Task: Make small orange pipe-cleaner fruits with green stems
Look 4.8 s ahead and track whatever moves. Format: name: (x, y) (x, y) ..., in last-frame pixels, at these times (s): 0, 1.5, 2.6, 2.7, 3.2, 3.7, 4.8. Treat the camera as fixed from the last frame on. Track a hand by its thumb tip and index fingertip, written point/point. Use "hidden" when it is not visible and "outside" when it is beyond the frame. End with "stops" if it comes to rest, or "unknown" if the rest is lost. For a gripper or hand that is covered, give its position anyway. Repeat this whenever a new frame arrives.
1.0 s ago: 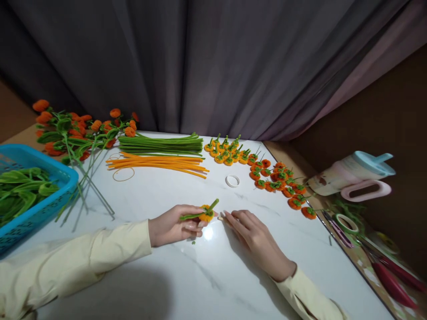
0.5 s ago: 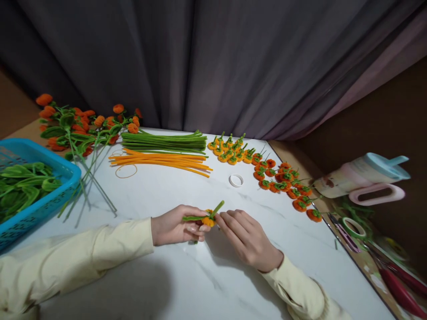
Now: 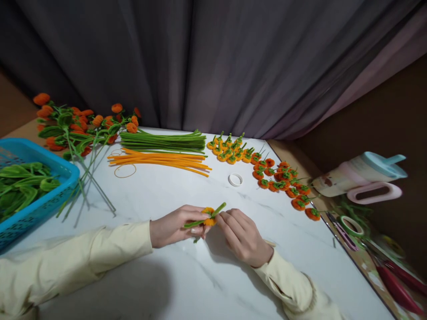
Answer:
orange pipe-cleaner fruit with green stem: (209, 216) (211, 216) (217, 213) (218, 213) (220, 215) (220, 215) (221, 221)
left hand: (211, 217)/(209, 224) (214, 220)/(214, 222) (215, 216)/(214, 221) (215, 214)/(215, 218) (218, 219)/(216, 222) (218, 203)/(224, 194) (220, 220)/(227, 226)
right hand: (225, 226)/(215, 218) (233, 226)/(218, 230) (230, 228)/(216, 224) (229, 227)/(216, 222) (233, 223)/(225, 230) (236, 221)/(231, 226) (247, 230)/(232, 228)

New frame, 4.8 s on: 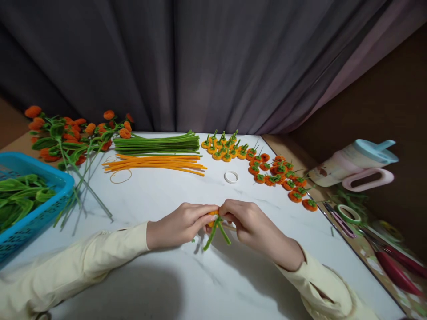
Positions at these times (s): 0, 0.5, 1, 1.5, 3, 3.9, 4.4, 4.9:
left hand: (213, 217)/(222, 223) (215, 211)/(222, 209) (219, 210)/(224, 211) (218, 209)/(216, 213) (219, 212)/(217, 213) (217, 221)/(216, 216) (215, 217)/(212, 217) (216, 218)/(216, 216)
right hand: (241, 225)/(226, 224) (228, 209)/(224, 214) (235, 228)/(221, 216) (232, 227)/(221, 217) (230, 217)/(218, 216) (223, 225)/(220, 227) (229, 222)/(222, 224) (233, 221)/(224, 222)

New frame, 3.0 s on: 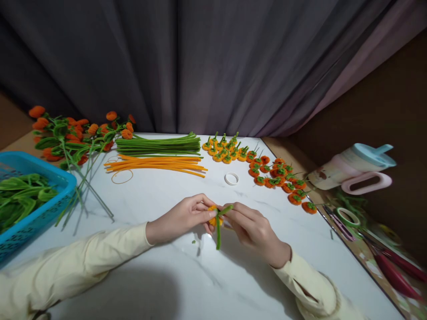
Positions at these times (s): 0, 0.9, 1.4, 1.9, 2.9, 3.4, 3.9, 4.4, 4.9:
orange pipe-cleaner fruit with green stem: (216, 216) (213, 221) (215, 225) (216, 224) (214, 213) (213, 214) (211, 207) (208, 206) (207, 208)
thin wooden stick: hidden hidden hidden hidden (250, 233) (250, 233) (244, 234) (249, 235) (237, 244)
left hand: (220, 213)/(218, 214) (218, 222)/(217, 218) (216, 218)/(212, 218) (217, 219)/(216, 217) (215, 210)/(216, 207) (215, 210)/(216, 210) (213, 208)/(212, 199) (213, 210)/(214, 198) (211, 210)/(212, 205)
right hand: (231, 218)/(219, 217) (223, 226)/(220, 228) (230, 223)/(222, 225) (233, 222)/(224, 223) (224, 219)/(216, 224) (223, 220)/(214, 225) (244, 238)/(232, 234) (233, 222)/(221, 214) (217, 218)/(209, 206)

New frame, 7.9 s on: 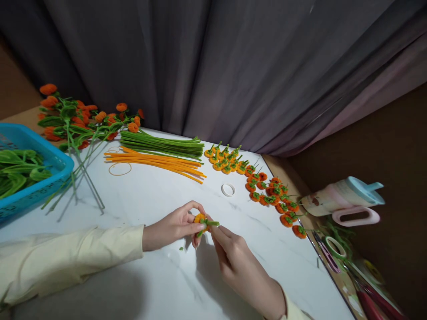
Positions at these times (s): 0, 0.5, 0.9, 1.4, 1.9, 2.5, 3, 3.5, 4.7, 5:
orange pipe-cleaner fruit with green stem: (202, 222) (203, 216) (202, 218) (200, 209) (201, 220) (200, 226) (201, 229) (203, 231) (204, 222) (204, 223)
thin wooden stick: hidden hidden (237, 251) (231, 248) (235, 232) stops
left hand: (207, 224)/(205, 218) (207, 215)/(209, 216) (208, 219)/(213, 221) (206, 209)/(205, 217) (201, 214)/(210, 224) (203, 219)/(207, 216) (205, 222)/(202, 222) (194, 241)/(203, 245) (206, 220)/(205, 216) (206, 221)/(204, 217)
right hand: (217, 243)/(202, 242) (217, 230)/(211, 237) (219, 232)/(210, 240) (221, 232)/(214, 223) (228, 232)/(215, 225) (218, 239)/(207, 227) (217, 242)/(209, 234) (217, 241)/(207, 247) (217, 218)/(211, 222) (220, 228)/(209, 223)

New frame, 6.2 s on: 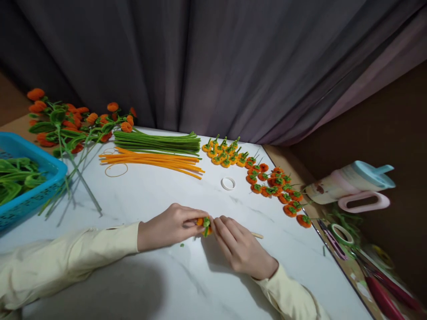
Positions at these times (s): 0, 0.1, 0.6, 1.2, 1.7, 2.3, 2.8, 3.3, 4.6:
left hand: (203, 228)/(214, 221) (203, 227)/(216, 221) (203, 226)/(214, 219) (204, 232)/(209, 221) (206, 235)/(205, 215) (209, 230)/(211, 222) (208, 231)/(209, 228) (209, 221)/(214, 222) (209, 220)/(208, 219)
right hand: (221, 238)/(209, 226) (219, 238)/(208, 226) (223, 230)/(208, 222) (215, 227)/(208, 225) (216, 233)/(207, 232) (220, 229)/(212, 228) (224, 235)/(211, 232) (223, 238)/(211, 230) (222, 233)/(210, 224)

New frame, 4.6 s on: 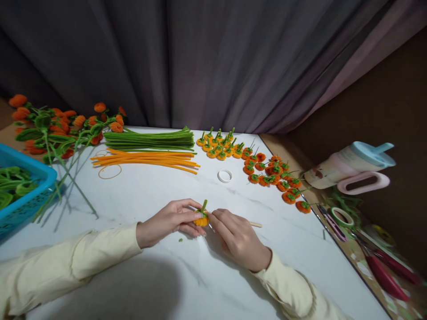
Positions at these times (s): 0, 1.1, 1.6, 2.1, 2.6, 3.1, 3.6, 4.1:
orange pipe-cleaner fruit with green stem: (202, 218) (197, 205) (195, 205) (194, 209) (193, 209) (193, 210) (193, 211) (194, 215)
thin wooden stick: (235, 220) (228, 229) (225, 244) stops
left hand: (204, 213)/(204, 213) (197, 212)/(201, 198) (195, 212)/(200, 197) (196, 215)/(202, 202) (198, 216)/(199, 206) (199, 215)/(197, 208) (199, 220)/(197, 213) (200, 221)/(197, 215)
right hand: (218, 225)/(206, 218) (220, 224)/(209, 223) (207, 211)/(194, 207) (206, 217)/(196, 205) (202, 218)/(193, 209) (202, 220)/(194, 209) (200, 220)/(194, 209) (209, 227)/(195, 217)

